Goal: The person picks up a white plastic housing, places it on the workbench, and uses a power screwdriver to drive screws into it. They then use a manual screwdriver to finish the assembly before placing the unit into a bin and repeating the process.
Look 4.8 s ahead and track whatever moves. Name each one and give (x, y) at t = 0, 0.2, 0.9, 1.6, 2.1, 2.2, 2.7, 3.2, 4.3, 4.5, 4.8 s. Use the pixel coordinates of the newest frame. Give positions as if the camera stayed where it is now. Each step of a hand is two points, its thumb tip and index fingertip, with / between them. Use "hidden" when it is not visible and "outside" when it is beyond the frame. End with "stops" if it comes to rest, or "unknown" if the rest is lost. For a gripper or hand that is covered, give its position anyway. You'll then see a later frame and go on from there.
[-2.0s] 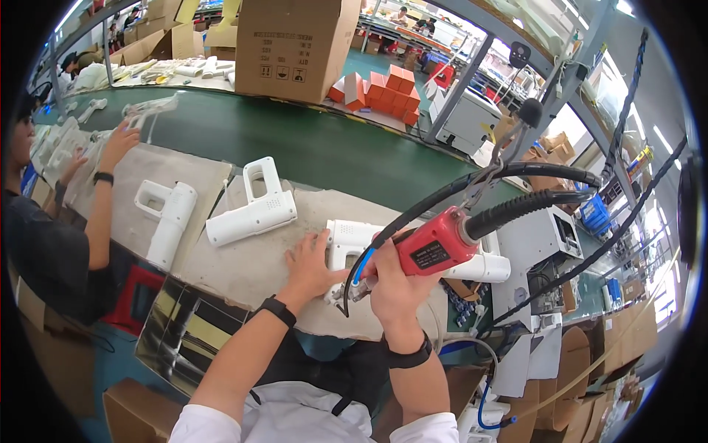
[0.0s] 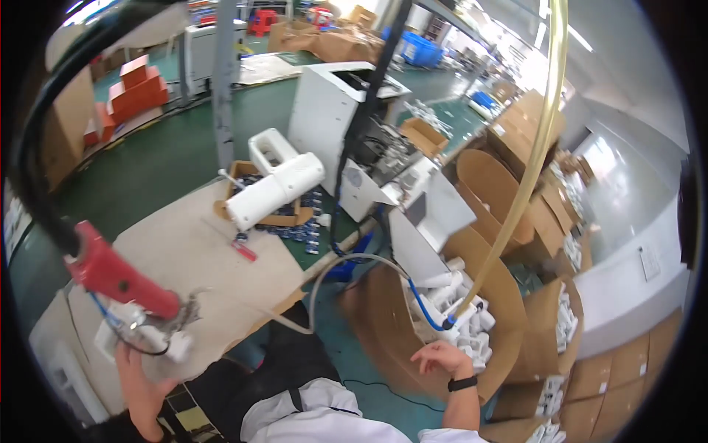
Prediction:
red power screwdriver: (120, 279) (120, 279) (98, 197) (100, 221) (78, 234) (70, 239) (66, 251) (61, 247) (91, 221) (99, 225) (97, 217)
white plastic housing: (138, 338) (127, 335) (129, 341) (126, 339) (121, 348) (122, 350) (124, 349) (124, 346) (127, 342) stops
left hand: (163, 380)/(129, 338) (177, 352)/(155, 307) (183, 312)/(158, 301) (185, 311)/(159, 302) (166, 305)/(148, 283) (158, 311)/(152, 291) (157, 302)/(152, 296) (158, 303)/(151, 289) (182, 311)/(158, 291) (183, 311)/(161, 298) (186, 312)/(158, 299)
right hand: (425, 350)/(415, 356) (373, 390)/(351, 381) (103, 211)/(112, 183) (105, 220)/(111, 224) (89, 222)/(92, 228) (81, 232)/(85, 237) (75, 239)/(81, 237) (71, 238)/(78, 236) (95, 219)/(101, 218) (101, 229)/(107, 231) (100, 219)/(105, 221)

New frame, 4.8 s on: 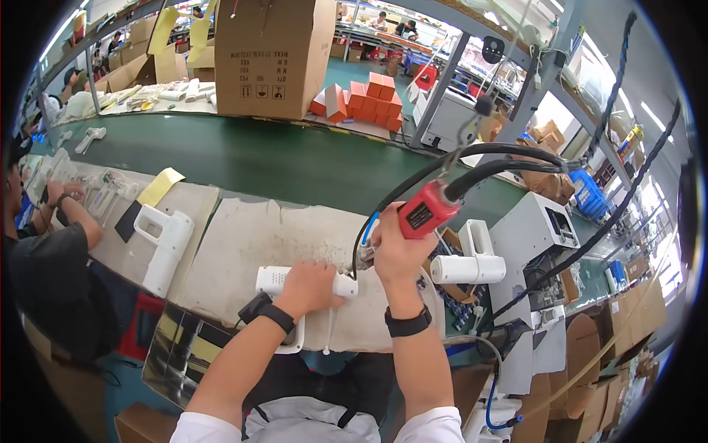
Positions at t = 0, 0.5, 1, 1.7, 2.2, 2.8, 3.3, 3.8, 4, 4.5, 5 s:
red power screwdriver: (420, 215) (500, 256) (514, 276) (552, 354) (511, 396) (451, 428) (449, 423) (447, 405) (551, 341) (511, 275) (464, 260)
white plastic housing: (302, 289) (293, 285) (278, 323) (306, 350) (328, 358) (336, 358) (337, 361) (337, 366) (307, 327) (312, 284) (310, 287)
left hand: (345, 302)/(327, 275) (335, 298)/(323, 263) (315, 335)/(298, 290) (349, 326)/(328, 293) (363, 333)/(341, 307) (366, 331)/(342, 303) (368, 332)/(344, 307) (364, 333)/(346, 312) (353, 319)/(340, 289) (346, 305)/(351, 281) (345, 300)/(339, 278)
right hand: (387, 205)/(388, 209) (462, 228)/(463, 226) (478, 258)/(475, 251) (530, 334)/(513, 312) (466, 388)/(471, 352) (410, 435)/(427, 393) (405, 426)/(418, 382) (408, 411)/(404, 369) (548, 331)/(521, 314) (483, 260)/(487, 257) (431, 249)/(435, 241)

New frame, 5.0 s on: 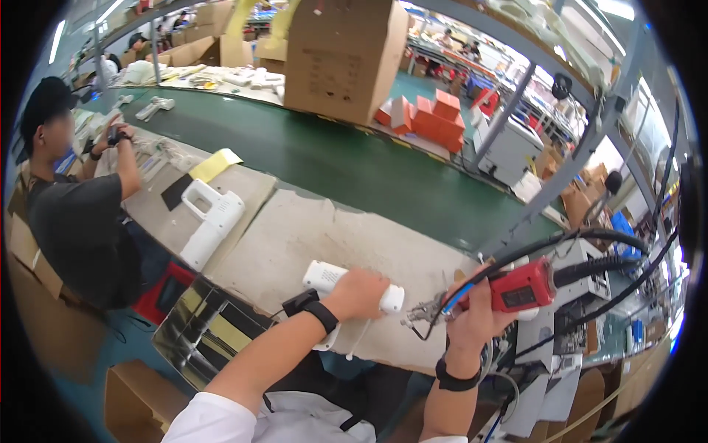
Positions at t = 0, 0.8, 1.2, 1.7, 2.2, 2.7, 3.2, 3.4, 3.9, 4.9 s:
red power screwdriver: (509, 290) (453, 265) (516, 271) (459, 236) (492, 254) (426, 256) (451, 235) (446, 231) (476, 256) (497, 273)
white plastic housing: (348, 291) (342, 290) (345, 290) (367, 296) (372, 290) (373, 292) (390, 305) (389, 305) (393, 299) (396, 297)
left hand: (380, 310)/(378, 288) (378, 311)/(382, 281) (340, 316)/(342, 275) (364, 320)/(362, 280) (370, 315)/(365, 277) (372, 300)/(365, 268) (372, 318)/(363, 274) (372, 319)/(362, 276) (375, 315)/(365, 273) (376, 322)/(367, 270)
right hand: (481, 275)/(485, 267) (426, 256)/(435, 254) (483, 245)/(486, 243) (427, 218)/(427, 221) (455, 233)/(459, 234) (403, 249)/(408, 252) (423, 222)/(426, 221) (415, 219)/(416, 222) (433, 235)/(442, 234) (460, 249)/(462, 246)

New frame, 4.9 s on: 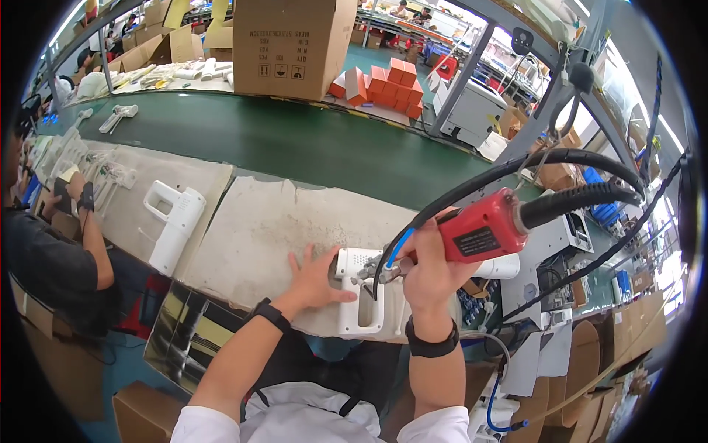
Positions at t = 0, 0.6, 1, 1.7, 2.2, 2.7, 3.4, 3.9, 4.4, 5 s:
red power screwdriver: (470, 235) (398, 229) (487, 243) (449, 247) (419, 239) (457, 220) (395, 170) stops
white plastic housing: (371, 271) (367, 272) (369, 241) (366, 237) (362, 235) (357, 240) (319, 354) (461, 440) hidden hidden
white plastic housing: (176, 225) (176, 225) (176, 225) (176, 225) (176, 225) (176, 225) (176, 225) (176, 225) (253, 257) (306, 269)
left hand: (354, 299)/(336, 247) (354, 300)/(333, 249) (351, 270)/(332, 232) (350, 263)/(333, 230) (349, 262)/(333, 231) (333, 261)/(320, 228) (270, 358)/(274, 302) (155, 242)/(149, 222) (256, 314)/(252, 267) (340, 295)/(335, 265)
right hand: (425, 214)/(427, 211) (365, 224)/(370, 224) (448, 225)/(453, 219) (410, 235)/(422, 232) (365, 234)/(371, 230) (417, 220)/(427, 213) (352, 394)/(349, 359) outside (446, 439)/(430, 430) (422, 250)/(462, 220)

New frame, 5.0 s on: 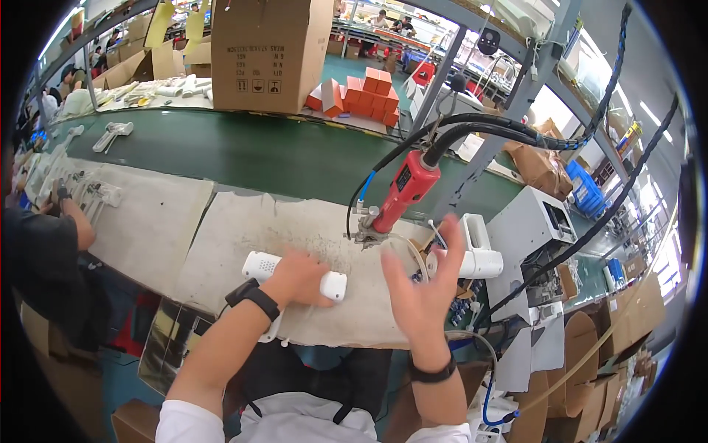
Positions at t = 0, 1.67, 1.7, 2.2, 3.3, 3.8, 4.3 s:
red power screwdriver: (405, 190) (420, 230) (413, 233) (446, 219) (432, 221) (391, 231) (392, 198)
white plastic housing: (290, 279) (292, 279) (292, 279) (297, 282) (328, 274) (329, 276) (344, 288)
left hand: (326, 304)/(319, 274) (334, 292)/(320, 269) (334, 293)/(321, 269) (300, 306)/(294, 266) (336, 297)/(320, 261) (331, 292)/(313, 250) (335, 307)/(315, 266)
right hand: (399, 254)/(438, 222) (380, 222)/(388, 216) (376, 224)/(384, 218) (397, 204)/(404, 200) (391, 207)/(398, 202) (361, 224)/(367, 222) (357, 191)/(358, 190)

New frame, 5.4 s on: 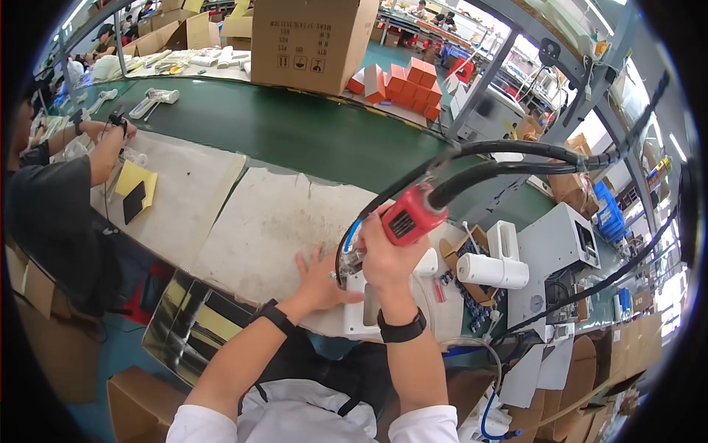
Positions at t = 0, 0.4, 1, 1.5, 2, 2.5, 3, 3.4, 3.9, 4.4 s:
red power screwdriver: (406, 219) (487, 232) (418, 229) (487, 250) (484, 253) (433, 236) (512, 209) stops
white plastic housing: (374, 277) (378, 267) (378, 277) (374, 234) (374, 233) (369, 236) (350, 232) (219, 266) (367, 371) outside
left hand: (362, 300)/(343, 247) (363, 296)/(340, 244) (367, 305)/(346, 254) (357, 266)/(335, 221) (357, 266)/(336, 222) (354, 259)/(338, 224) (328, 259)/(316, 220) (175, 287)/(159, 228) (307, 355)/(320, 295) (302, 357)/(320, 335)
right hand: (373, 212)/(377, 213) (432, 212)/(439, 207) (387, 220)/(389, 221) (450, 234)/(453, 233) (435, 232)/(441, 229) (385, 228)/(391, 224) (465, 196)/(467, 194) outside (400, 442)/(425, 396) outside

